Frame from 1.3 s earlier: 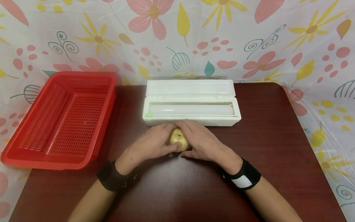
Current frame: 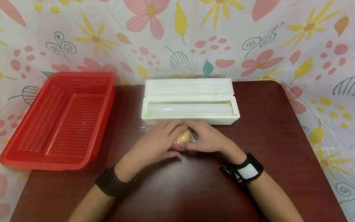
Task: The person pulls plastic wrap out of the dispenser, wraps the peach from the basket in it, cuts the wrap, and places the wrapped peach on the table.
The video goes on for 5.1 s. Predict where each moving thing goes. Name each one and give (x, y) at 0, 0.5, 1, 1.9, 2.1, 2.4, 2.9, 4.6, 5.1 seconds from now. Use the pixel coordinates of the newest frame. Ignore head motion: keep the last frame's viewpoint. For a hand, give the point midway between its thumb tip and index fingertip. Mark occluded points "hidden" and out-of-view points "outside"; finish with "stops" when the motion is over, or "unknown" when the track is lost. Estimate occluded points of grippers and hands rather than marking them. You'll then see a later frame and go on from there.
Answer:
yellow-pink peach: (182, 139) (183, 140) (183, 140) (179, 136) (179, 140) (180, 141) (182, 139) (191, 135) (189, 133)
clear plastic wrap sheet: (191, 138) (191, 147) (191, 147) (189, 139) (182, 143) (182, 144) (193, 142) (195, 157) (196, 157)
left hand: (190, 143) (190, 141) (190, 139) (187, 137) (188, 141) (189, 136) (191, 136) (192, 135) (188, 134)
right hand: (183, 135) (184, 134) (186, 133) (186, 136) (183, 143) (185, 143) (187, 140) (209, 135) unknown

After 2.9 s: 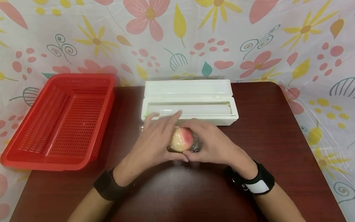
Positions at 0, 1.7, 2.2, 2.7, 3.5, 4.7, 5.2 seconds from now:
yellow-pink peach: (181, 139) (190, 135) (188, 134) (186, 132) (184, 138) (185, 135) (187, 136)
clear plastic wrap sheet: (192, 142) (194, 157) (195, 157) (195, 155) (193, 159) (191, 157) (196, 150)
right hand: (186, 141) (207, 135) unknown

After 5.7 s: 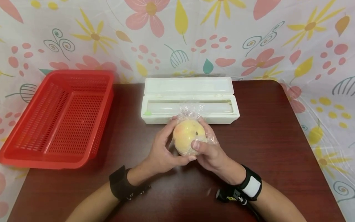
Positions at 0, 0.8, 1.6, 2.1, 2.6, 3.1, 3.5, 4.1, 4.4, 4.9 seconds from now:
yellow-pink peach: (189, 136) (190, 142) (192, 150) (192, 148) (188, 143) (189, 140) (188, 138) (183, 132) (180, 132) (184, 137)
clear plastic wrap sheet: (190, 128) (196, 129) (206, 135) (210, 147) (193, 153) (193, 148) (192, 144) (187, 138) (182, 139) (185, 140)
left hand: (197, 137) (199, 145) (196, 151) (195, 148) (194, 143) (196, 139) (195, 137) (190, 133) (190, 134) (193, 137)
right hand: (194, 131) (199, 132) (204, 145) (201, 146) (199, 143) (199, 134) (198, 130) (198, 122) (196, 127) (193, 138)

